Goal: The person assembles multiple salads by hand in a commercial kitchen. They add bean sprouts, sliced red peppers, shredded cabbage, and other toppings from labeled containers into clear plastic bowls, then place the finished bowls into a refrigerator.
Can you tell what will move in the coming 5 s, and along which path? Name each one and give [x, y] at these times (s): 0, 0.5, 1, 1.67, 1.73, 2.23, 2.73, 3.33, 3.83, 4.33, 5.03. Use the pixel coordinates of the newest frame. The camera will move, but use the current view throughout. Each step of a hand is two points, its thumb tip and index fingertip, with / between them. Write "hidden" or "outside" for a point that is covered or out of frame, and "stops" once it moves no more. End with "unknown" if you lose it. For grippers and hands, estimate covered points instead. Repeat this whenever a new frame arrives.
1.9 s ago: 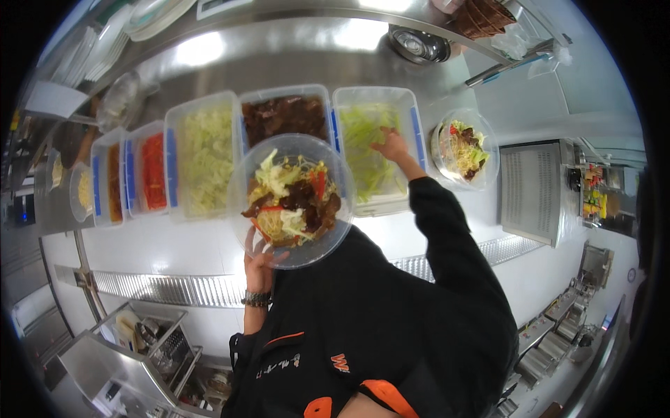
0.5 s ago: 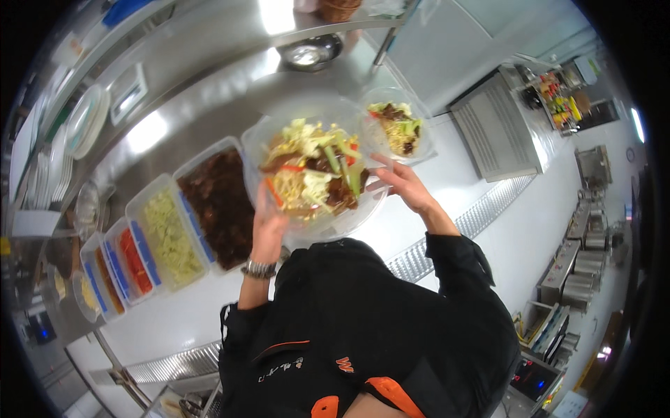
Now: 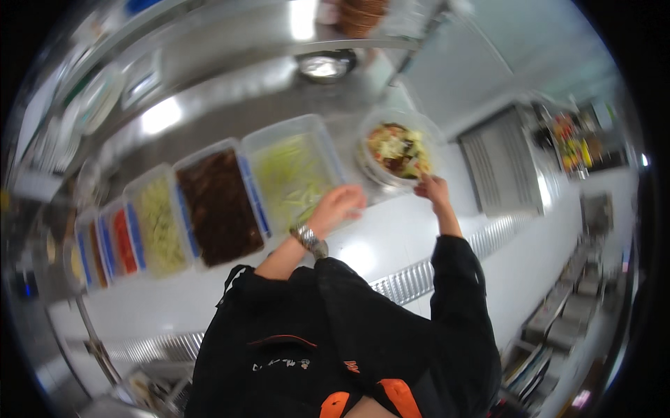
clear plastic bowl of mixed vegetables: [398, 149] [373, 152] stops
clear plastic bowl with bean sprouts: [75, 263] [75, 263] [75, 263] [75, 263] [75, 263] [80, 269] [55, 286] [59, 292] [67, 300] [65, 295] [70, 293]
clear plastic bowl with bean sprouts: [50, 249] [50, 249] [50, 249] [50, 249] [50, 249] [49, 241] [55, 279] [50, 271] stops
handful of brown strips: hidden hidden hidden hidden hidden hidden hidden hidden hidden [77, 268] [76, 303]
left hand: [354, 196]/[359, 190] [232, 312]/[230, 307] [180, 347]/[181, 345] [81, 304]/[79, 301] [76, 296]/[75, 295] [61, 256]/[57, 250] [77, 291]/[75, 282] [51, 310]/[56, 296] [65, 325]/[65, 310] [66, 319]/[64, 302] [70, 317]/[70, 299]
right hand: [425, 171]/[421, 179] [237, 235]/[237, 231] [134, 310]/[135, 305] [88, 276]/[93, 279] [90, 272]/[95, 274] [95, 285]/[105, 275] [69, 311]/[79, 302] [68, 307]/[72, 294] [98, 273]/[96, 253] [78, 273]/[78, 267] [116, 263]/[117, 247]

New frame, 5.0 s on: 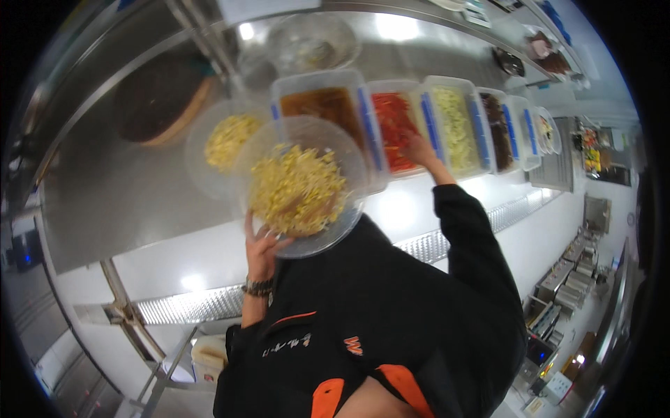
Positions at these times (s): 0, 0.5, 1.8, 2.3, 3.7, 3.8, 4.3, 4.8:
clear plastic bowl with bean sprouts: [299, 187] [329, 200] [389, 185] [407, 171] [452, 171] [453, 172] [473, 168] [480, 162]
handful of brown strips: [298, 208] [339, 212] [400, 197] hidden hidden hidden hidden hidden
handful of red pepper strips: hidden [391, 133] [388, 185] [409, 190] [451, 172] [453, 173] [471, 168] hidden
handful of cauliflower pieces: hidden hidden [416, 143] [409, 167] [434, 195] [439, 199] [462, 194] [466, 181]
handful of dark wood ear mushrooms: hidden hidden hidden hidden hidden [462, 136] [522, 129] [476, 165]
left hand: [273, 239]/[250, 208] [321, 256]/[286, 232] [384, 236]/[350, 212] [399, 223]/[363, 196] [442, 217]/[419, 183] [450, 219]/[422, 188] [474, 212]/[447, 185] [474, 198]/[453, 170]
right hand: [398, 147]/[401, 130] [393, 145]/[389, 135] [418, 154]/[411, 137] [466, 154]/[459, 122] [469, 157]/[467, 130] [462, 154]/[456, 133] [518, 137]/[516, 123] [519, 147]/[518, 133]

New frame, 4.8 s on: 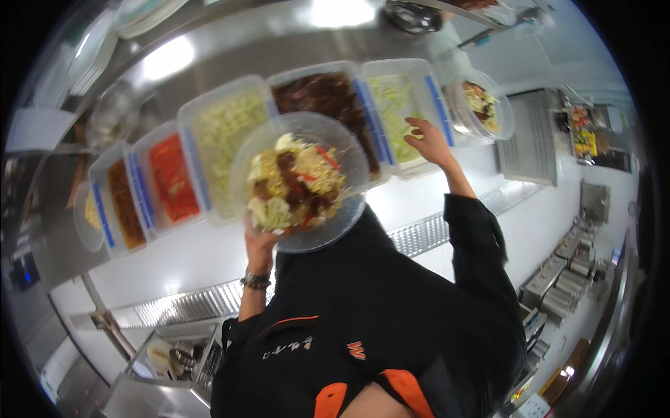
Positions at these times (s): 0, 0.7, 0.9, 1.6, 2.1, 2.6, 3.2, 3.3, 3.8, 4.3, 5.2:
clear plastic bowl with bean sprouts: [299, 183] [326, 182] [337, 179] [379, 154] [393, 145] [491, 97] [485, 104] stops
clear plastic bowl with bean sprouts: [90, 215] [90, 215] [90, 215] [90, 215] [90, 215] [90, 215] [90, 215] [90, 215] [90, 215] [90, 215] [72, 248]
handful of cauliflower pieces: [270, 213] [306, 221] [315, 215] [349, 179] [366, 175] [470, 85] hidden hidden hidden hidden hidden
handful of dark wood ear mushrooms: [293, 187] [320, 189] [333, 184] [379, 161] [390, 144] [491, 92] hidden hidden hidden hidden hidden
handful of green celery strips: hidden [394, 135] [407, 122] [369, 170] [379, 159] [482, 91] hidden hidden hidden hidden hidden
left hand: [275, 236]/[256, 201] [316, 241]/[287, 215] [324, 236]/[295, 207] [354, 200]/[338, 164] [377, 197]/[350, 155] [466, 95]/[463, 91] [373, 219]/[372, 216] [350, 234]/[347, 230] [231, 306]/[229, 302] [136, 291]/[136, 287] [98, 280]/[101, 270]
right hand: [406, 141]/[406, 119] [398, 139]/[390, 133] [412, 123]/[407, 114] [407, 124]/[396, 111] [447, 129]/[439, 110] [513, 119]/[511, 116] [434, 114]/[434, 113] [382, 124]/[381, 123] [182, 226]/[172, 217] [141, 184]/[136, 167] [143, 195]/[146, 186]

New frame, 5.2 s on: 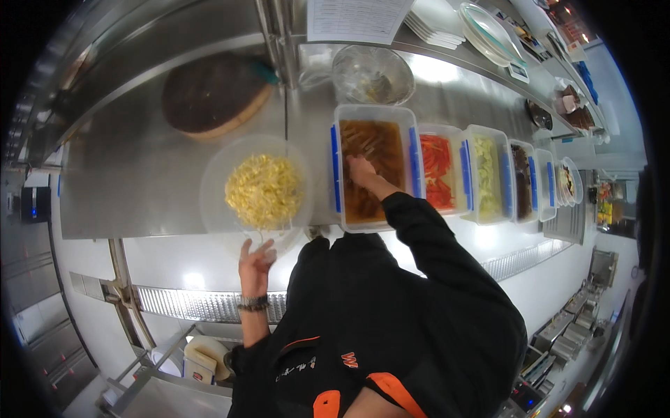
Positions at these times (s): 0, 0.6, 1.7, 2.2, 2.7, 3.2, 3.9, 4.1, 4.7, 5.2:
clear plastic bowl with bean sprouts: [259, 191] [338, 189] [394, 214] [364, 239] [334, 247] [354, 259] [363, 283] [366, 279] [399, 254] [401, 256]
handful of brown strips: [354, 163] [373, 166] [339, 243] [312, 260] [295, 266] [298, 258] [300, 284] [305, 280] hidden hidden
handful of red pepper strips: hidden hidden [442, 146] [328, 253] [318, 264] [318, 263] [321, 289] [326, 284] [366, 269] [357, 263]
handful of cauliflower pieces: hidden hidden hidden hidden hidden hidden hidden [413, 218] [353, 247] [341, 251]
left hand: [259, 252]/[249, 238] [300, 241]/[288, 218] [363, 272]/[340, 254] [338, 292]/[316, 275] [320, 297]/[301, 279] [312, 299]/[297, 270] [318, 325]/[300, 294] [321, 317]/[303, 288] [347, 286]/[338, 250] [345, 291]/[342, 257]
right hand: [346, 169]/[349, 161] [373, 178]/[357, 157] [443, 141]/[439, 133] [373, 169]/[366, 148] [382, 169]/[379, 168] [422, 219]/[415, 200] [394, 241]/[385, 215] [413, 233]/[411, 216] [469, 229]/[474, 203] [440, 229]/[442, 224]

